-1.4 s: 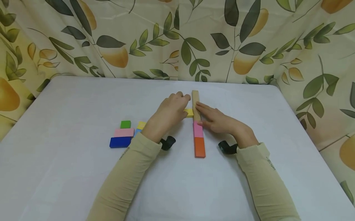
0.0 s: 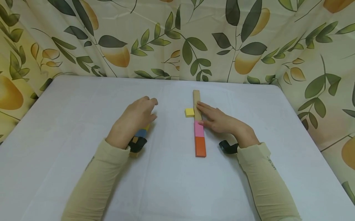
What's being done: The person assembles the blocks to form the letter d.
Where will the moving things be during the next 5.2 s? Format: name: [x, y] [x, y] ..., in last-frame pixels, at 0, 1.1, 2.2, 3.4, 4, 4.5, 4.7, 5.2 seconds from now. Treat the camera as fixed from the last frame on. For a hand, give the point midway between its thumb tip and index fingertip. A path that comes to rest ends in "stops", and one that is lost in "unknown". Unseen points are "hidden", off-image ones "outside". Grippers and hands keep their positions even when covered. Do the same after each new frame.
small yellow square block: hidden hidden [155, 117] [172, 114] [182, 115] hidden hidden hidden
left hand: [162, 112] [157, 123] [161, 117] [179, 114] [188, 115] [193, 114] stops

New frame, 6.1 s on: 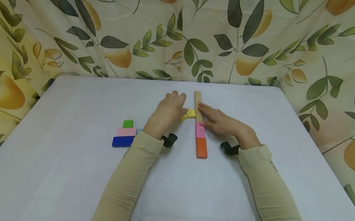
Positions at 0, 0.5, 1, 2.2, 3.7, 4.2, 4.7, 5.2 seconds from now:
small green square block: [128, 124] [128, 124] hidden hidden [137, 116] [146, 115] [157, 115] [165, 117]
left hand: [191, 108] [178, 107] [162, 108] [141, 121] [145, 117] [155, 116] [165, 116] [172, 117]

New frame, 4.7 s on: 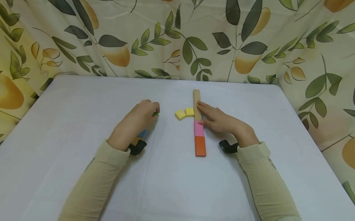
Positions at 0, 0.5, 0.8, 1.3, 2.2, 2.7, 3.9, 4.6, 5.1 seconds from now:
small green square block: [155, 114] [164, 115] [171, 116] [177, 118] hidden hidden [173, 117] stops
left hand: [163, 115] [171, 116] [178, 116] [183, 119] [185, 113] [185, 114] [152, 111] [141, 126] [141, 130]

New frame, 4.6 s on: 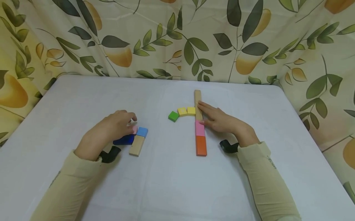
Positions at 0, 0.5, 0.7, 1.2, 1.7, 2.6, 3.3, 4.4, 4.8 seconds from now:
light pink rectangular block: [133, 130] [134, 129] [134, 128] [137, 123] [147, 116] [169, 123] [171, 125] hidden hidden
left hand: [143, 126] [142, 129] [141, 129] [144, 122] [154, 117] [176, 125] [178, 124] stops

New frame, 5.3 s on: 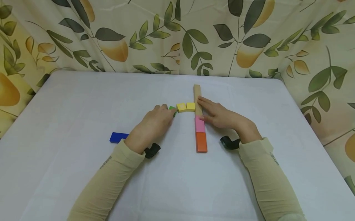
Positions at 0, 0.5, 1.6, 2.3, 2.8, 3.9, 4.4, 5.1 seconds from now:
small light blue square block: hidden hidden hidden [143, 130] [145, 127] [160, 132] [163, 135] [162, 133]
left hand: [179, 118] [171, 115] [169, 118] [154, 124] [156, 125] [169, 133] [172, 136] [170, 133]

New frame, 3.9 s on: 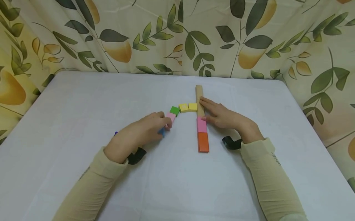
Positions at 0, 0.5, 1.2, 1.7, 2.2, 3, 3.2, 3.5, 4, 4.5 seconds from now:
dark blue rectangular block: [116, 133] [116, 133] [116, 133] hidden hidden [126, 138] [126, 138] [125, 134] [134, 127] [142, 127]
left hand: [172, 133] [174, 136] [173, 133] [170, 129] [155, 127] [134, 139] [134, 139] [134, 136] [141, 127] [150, 128]

